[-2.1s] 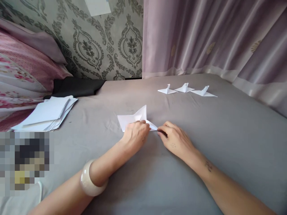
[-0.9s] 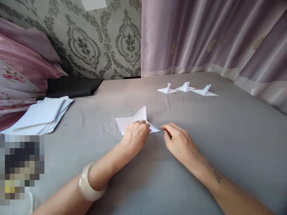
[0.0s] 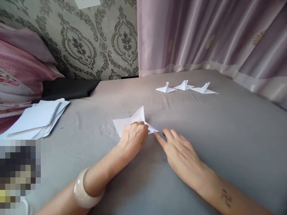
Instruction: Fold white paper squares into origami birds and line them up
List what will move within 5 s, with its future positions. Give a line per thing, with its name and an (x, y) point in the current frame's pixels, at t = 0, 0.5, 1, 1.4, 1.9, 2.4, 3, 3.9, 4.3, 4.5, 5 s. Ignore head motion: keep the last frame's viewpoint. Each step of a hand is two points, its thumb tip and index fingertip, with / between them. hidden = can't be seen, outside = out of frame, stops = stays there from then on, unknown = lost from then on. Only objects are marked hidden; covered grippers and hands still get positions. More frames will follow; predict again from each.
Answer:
partly folded white paper: (136, 119) (136, 119) (136, 119) (136, 119) (136, 119) (138, 124) (137, 123) (145, 127) (142, 122) (145, 123) (142, 122)
left hand: (147, 129)/(144, 137) (147, 130)/(144, 138) (147, 129)/(144, 138) (147, 129)/(144, 137) (145, 131)/(143, 136) (128, 134)/(133, 135) (126, 130)/(127, 135) (139, 121)/(144, 115) (133, 129)/(139, 131) (133, 128)/(141, 129) (134, 125)/(135, 117)
right hand: (171, 147)/(156, 137) (172, 148)/(155, 136) (173, 148)/(155, 135) (175, 146)/(157, 137) (161, 139)/(150, 137) (153, 142)/(148, 135) (150, 140)/(145, 133) (149, 143)/(146, 135) (149, 142)/(146, 135) (151, 141)/(147, 134) (149, 140)/(144, 132)

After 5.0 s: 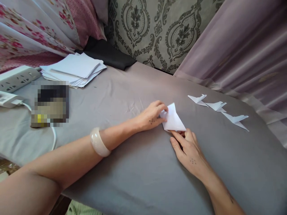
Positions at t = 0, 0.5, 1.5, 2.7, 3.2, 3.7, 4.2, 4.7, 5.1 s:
left hand: (165, 118)/(169, 113) (166, 113)/(167, 109) (160, 120)/(165, 123) (162, 130)/(165, 126) (162, 130)/(165, 126) (162, 130)/(165, 126) (161, 130)/(165, 126) (166, 134)/(168, 127) (173, 138)/(169, 132)
right hand: (173, 139)/(168, 130) (172, 139)/(169, 130) (168, 135)/(166, 124) (183, 132)/(180, 126) (181, 126)/(177, 130) (178, 128)/(179, 132) (177, 129)/(180, 131) stops

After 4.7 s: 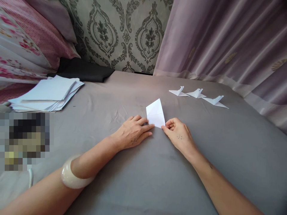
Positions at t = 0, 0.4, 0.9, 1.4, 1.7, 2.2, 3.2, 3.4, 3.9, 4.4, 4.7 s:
partly folded white paper: (156, 114) (157, 114) (158, 115) (157, 113) (156, 114) (157, 115) (163, 114) (169, 113) (169, 109) stops
left hand: (151, 133)/(154, 126) (158, 135)/(156, 129) (159, 137)/(162, 129) (160, 137)/(160, 130) (151, 128)/(152, 128) (153, 117)/(151, 111) (156, 108)/(152, 107) (157, 109)/(153, 107) (155, 106)/(156, 108) (154, 109)/(154, 106) (154, 109)/(154, 108)
right hand: (163, 127)/(166, 126) (164, 127)/(167, 126) (173, 124)/(175, 121) (165, 129)/(158, 126) (157, 135)/(154, 125) (156, 136)/(154, 126) (171, 122)/(179, 116) (173, 119)/(177, 113) (184, 116)/(182, 119) (187, 120)/(186, 117) (184, 119)/(182, 117)

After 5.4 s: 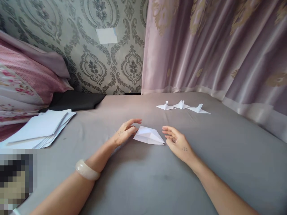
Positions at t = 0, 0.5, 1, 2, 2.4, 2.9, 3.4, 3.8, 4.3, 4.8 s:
partly folded white paper: (149, 136) (150, 137) (146, 133) (146, 129) (146, 130) (145, 129) (146, 129) (142, 133) stops
left hand: (136, 130)/(142, 122) (137, 140)/(145, 130) (141, 126)/(140, 127) (146, 149)/(154, 148) (145, 148)/(149, 149) (144, 148)/(148, 146) (142, 148)/(146, 146) (143, 148)/(147, 152) (154, 145)/(149, 151) (155, 144)/(149, 149)
right hand: (168, 141)/(163, 128) (168, 138)/(166, 128) (160, 147)/(151, 144) (165, 142)/(158, 132) (171, 140)/(164, 135) (167, 145)/(158, 140) (164, 145)/(157, 138) (164, 150)/(157, 146) (164, 147)/(163, 150) (171, 147)/(164, 146)

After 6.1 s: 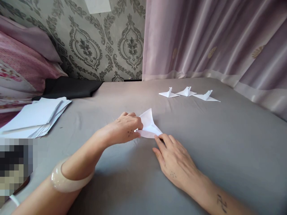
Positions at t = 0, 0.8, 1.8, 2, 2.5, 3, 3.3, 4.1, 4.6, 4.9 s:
partly folded white paper: (147, 124) (148, 125) (151, 129) (145, 126) (152, 126) (157, 127) (161, 127) (148, 124) (146, 123) (148, 122)
left hand: (139, 133)/(139, 134) (140, 135)/(141, 136) (154, 128)/(154, 119) (139, 137)/(130, 145) (144, 139)/(150, 136) (141, 136)/(150, 138) (144, 145)/(148, 142) (143, 137)/(144, 137) (145, 131)/(143, 135) (143, 131)/(147, 132)

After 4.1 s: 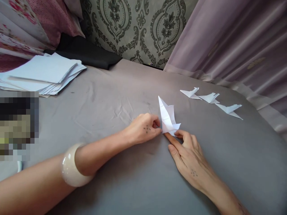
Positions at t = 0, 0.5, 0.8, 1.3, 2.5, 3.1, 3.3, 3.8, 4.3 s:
left hand: (161, 131)/(160, 131) (165, 126)/(161, 129) (161, 124)/(164, 127) (154, 132)/(161, 136) (165, 131)/(154, 135) (160, 125)/(154, 129) (153, 123)/(154, 115) (151, 130)/(155, 131) (161, 125)/(157, 126)
right hand: (171, 146)/(165, 133) (172, 147)/(164, 134) (173, 145)/(164, 134) (172, 146)/(163, 133) (172, 143)/(163, 132) (173, 137)/(165, 131) (173, 133)/(168, 126) (176, 136)/(168, 131) (176, 136)/(170, 132)

